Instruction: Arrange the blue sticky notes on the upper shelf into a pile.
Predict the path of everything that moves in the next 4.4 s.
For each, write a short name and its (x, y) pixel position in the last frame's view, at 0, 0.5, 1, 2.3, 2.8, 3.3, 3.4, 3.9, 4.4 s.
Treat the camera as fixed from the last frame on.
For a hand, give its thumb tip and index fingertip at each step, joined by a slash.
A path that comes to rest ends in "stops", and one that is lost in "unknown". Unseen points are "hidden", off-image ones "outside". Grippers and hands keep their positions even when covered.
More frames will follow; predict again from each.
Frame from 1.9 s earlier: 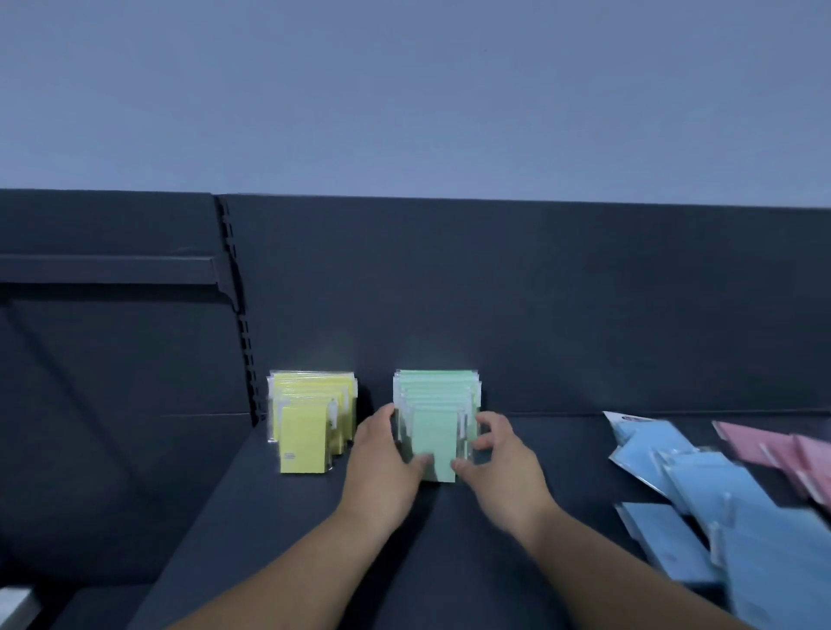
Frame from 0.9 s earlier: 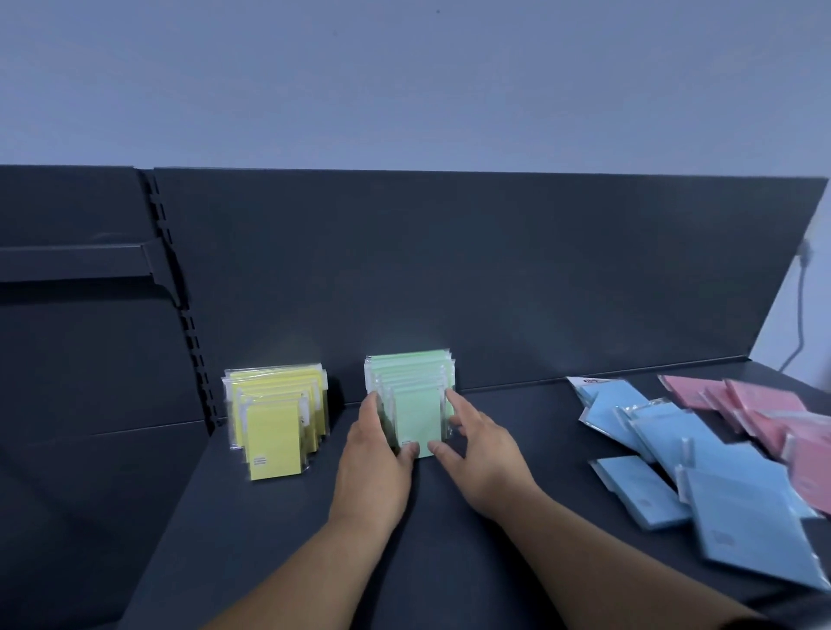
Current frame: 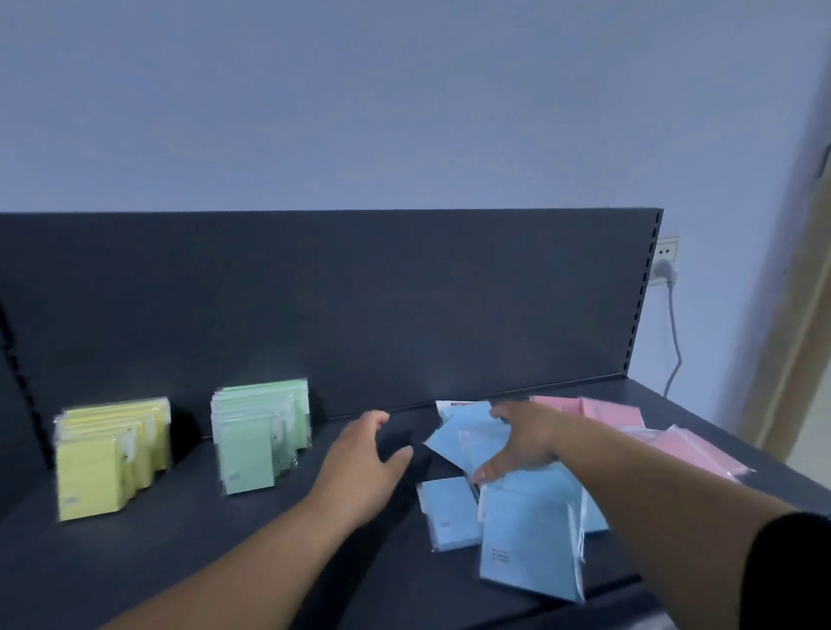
wide blue sticky note pack: (461, 435) (468, 436) (446, 371) hidden hidden hidden hidden hidden hidden
bunch of wide blue sticky note packs: (493, 455) (516, 444) (529, 383) (553, 369) (573, 370) (568, 369) (567, 368) (559, 374) (517, 391)
wide blue sticky note pack: hidden hidden (507, 440) (518, 432) (526, 437) (511, 424) (492, 411) (508, 388) hidden
left hand: (409, 442)/(387, 406) (455, 433)/(434, 426) (413, 367)/(409, 366) (523, 442)/(473, 425) (505, 423)/(486, 446) (487, 415)/(480, 424) (465, 399)/(460, 397) (461, 370)/(481, 355) (495, 386)/(447, 354)
right hand: (472, 479)/(494, 410) (518, 440)/(521, 415) (541, 356)/(535, 365) (564, 373)/(563, 369) (584, 377)/(582, 370) (582, 374)/(574, 367) (583, 369)/(574, 363) (564, 368)/(555, 360) (530, 401)/(525, 381)

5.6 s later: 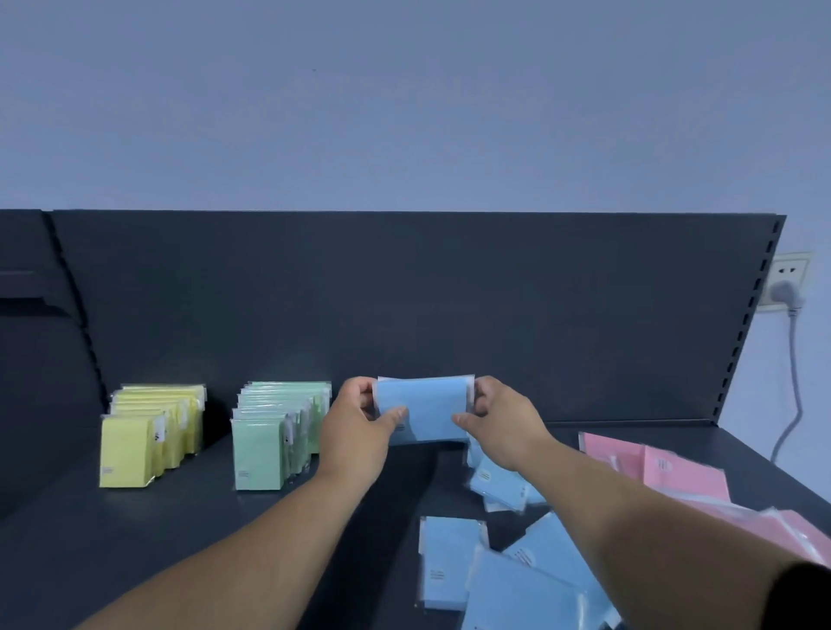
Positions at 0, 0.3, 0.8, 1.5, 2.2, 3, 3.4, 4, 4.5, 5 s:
bunch of wide blue sticky note packs: (425, 409) (413, 413) (422, 413) (424, 391) stops
wide blue sticky note pack: (500, 483) (500, 483) (500, 483) (491, 473) (515, 462) (488, 395) (453, 398) (423, 434) (421, 424) (431, 415)
left hand: (402, 406)/(384, 386) (393, 419)/(381, 393) (399, 426)/(386, 411) (419, 426)/(402, 412) (511, 455)/(490, 458) (460, 394)/(431, 369) (433, 425)/(433, 412) (402, 440)/(393, 397) (401, 442)/(383, 419) (410, 436)/(369, 416)
right hand: (456, 411)/(468, 401) (444, 417)/(453, 406) (451, 414)/(468, 416) (490, 485)/(514, 442) (539, 458)/(553, 428) (514, 373)/(505, 368) (474, 385)/(464, 386) (464, 442)/(457, 389) (462, 434)/(465, 399) (524, 416)/(506, 407)

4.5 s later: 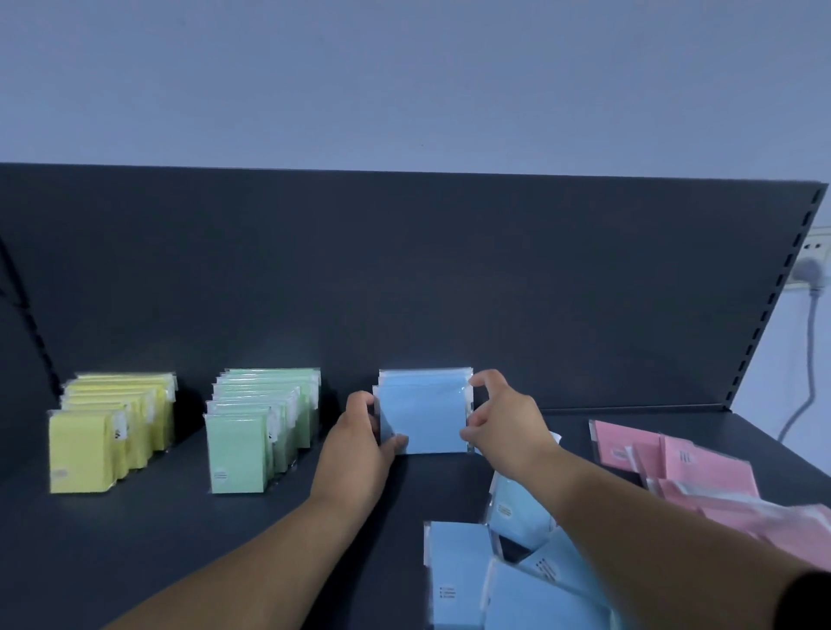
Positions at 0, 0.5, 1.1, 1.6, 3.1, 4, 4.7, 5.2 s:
wide blue sticky note pack: (425, 417) (434, 401) stops
square blue sticky note pack: (566, 569) (566, 569) (578, 567) (506, 441) (485, 464) hidden hidden hidden
square blue sticky note pack: (541, 603) (541, 603) (541, 603) (541, 603) (519, 488) (460, 465) (438, 453) (434, 431)
blue sticky note pack with barcode label: (520, 452) (520, 452) (520, 452) hidden hidden (519, 439) (479, 460) (465, 441)
left hand: (401, 435)/(380, 410) (410, 428)/(364, 406) (572, 545)/(520, 515) (503, 446)/(496, 437) (469, 424)/(434, 390) (443, 462)/(434, 433) (431, 445)/(426, 428) (422, 422)/(429, 401)
right hand: (468, 426)/(471, 386) (538, 406)/(517, 396) (576, 578)/(573, 517) (569, 456)/(570, 431) (519, 442)/(528, 445) (523, 450)/(544, 411) (458, 460)/(466, 414) (454, 438)/(471, 402)

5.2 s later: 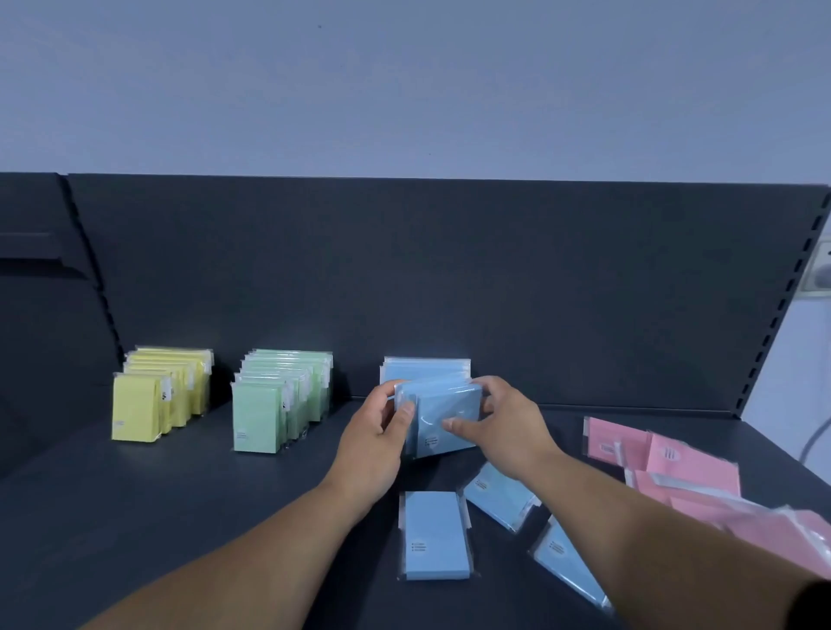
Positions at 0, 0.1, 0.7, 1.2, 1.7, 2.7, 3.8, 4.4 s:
square blue sticky note pack: (423, 409) (417, 409) (426, 396) (433, 394) (432, 394) hidden hidden hidden
small blue sticky note pack: (435, 534) (435, 534) (435, 534) (435, 534) (435, 534) (435, 517) (480, 469) (458, 435)
small blue sticky note pack: (501, 496) (501, 496) (501, 496) (501, 496) (501, 496) (516, 461) (487, 461) (468, 421)
small blue sticky note pack: (571, 564) (571, 564) (571, 564) (571, 564) (571, 564) (571, 564) (553, 546) (484, 449)
left hand: (411, 400)/(419, 382) (410, 397)/(417, 378) (431, 427)/(393, 374) (423, 423)/(390, 364) (423, 422)/(384, 366) (439, 471)/(430, 445) (470, 450)/(465, 427) (474, 437)/(451, 397)
right hand: (442, 418)/(463, 389) (448, 414)/(468, 391) (449, 430)/(460, 421) (447, 428)/(469, 369) (445, 408)/(474, 374) (530, 453)/(534, 441) (545, 565)/(556, 496) (473, 468)/(483, 450)

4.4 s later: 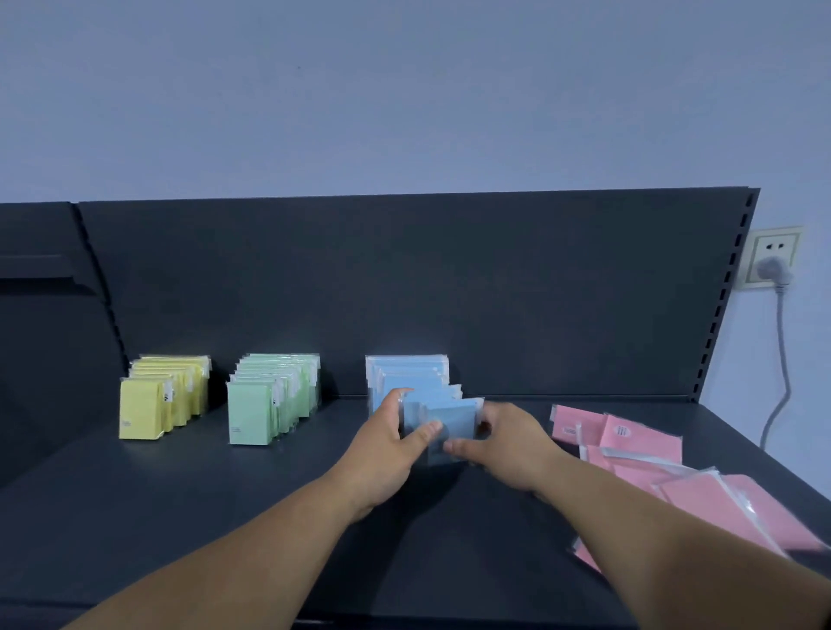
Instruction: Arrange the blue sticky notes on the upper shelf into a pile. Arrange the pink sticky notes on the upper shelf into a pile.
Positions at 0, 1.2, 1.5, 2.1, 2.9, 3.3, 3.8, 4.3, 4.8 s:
small blue sticky note pack: (451, 430) (407, 416) stops
pink sticky note pack: (641, 439) (641, 439) (641, 439) (641, 439) (641, 439) (641, 439) (628, 431) (610, 370) (565, 379)
left hand: (439, 418)/(421, 386) (399, 414)/(372, 364) (405, 416)/(371, 362) (404, 416)/(395, 363) (525, 420)/(514, 373) (592, 435)/(581, 397) (624, 426)/(582, 413) (576, 377)/(563, 364) (532, 373)/(526, 365)
right hand: (440, 446)/(449, 431) (408, 429)/(439, 373) (409, 428)/(437, 373) (422, 444)/(453, 388) (620, 422)/(639, 378) (678, 433)/(674, 419) (638, 440)/(636, 425) (643, 350)/(639, 349) (621, 452)/(645, 442)

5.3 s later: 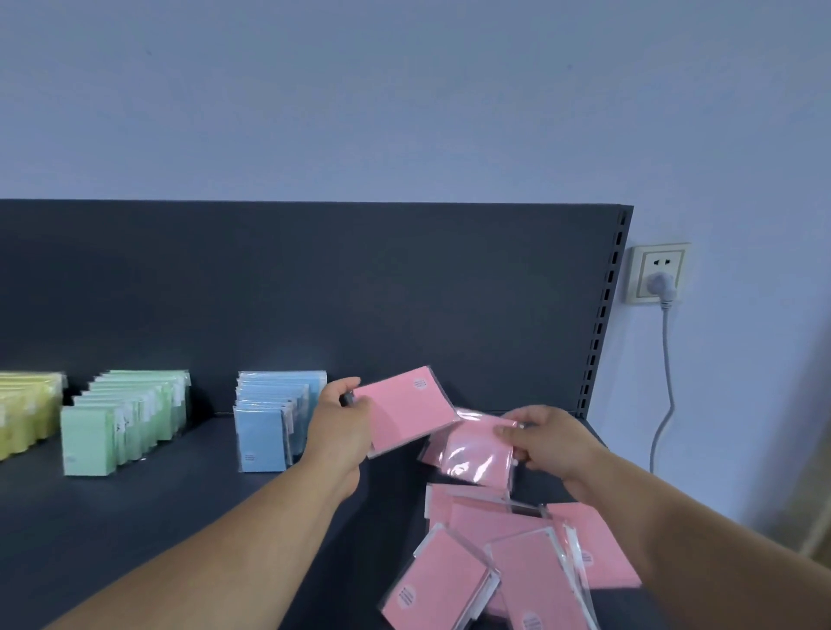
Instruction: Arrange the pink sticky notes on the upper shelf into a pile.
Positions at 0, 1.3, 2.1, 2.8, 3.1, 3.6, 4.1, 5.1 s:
pink sticky note pack: (404, 409) (410, 394) (414, 432) (432, 374) (458, 396) (464, 423) (467, 393) (461, 401)
pink sticky note pack: (476, 452) (488, 438) (529, 481) stops
pink sticky note pack: (435, 449) (435, 449) (473, 453) (450, 427) (467, 429) (465, 428) (467, 396) (461, 404)
left hand: (360, 395)/(358, 374) (378, 394)/(379, 385) (376, 401)/(385, 403) (428, 351)/(433, 348) (465, 389)/(465, 366) (438, 429)/(425, 390) (439, 396)/(428, 379) (435, 414)/(411, 382)
right hand: (493, 430)/(498, 427) (506, 410)/(499, 416) (470, 475)/(489, 418) (456, 414)/(461, 354) (458, 413)/(474, 410) (488, 439)/(492, 412) (497, 404)/(505, 388) (507, 421)/(507, 389)

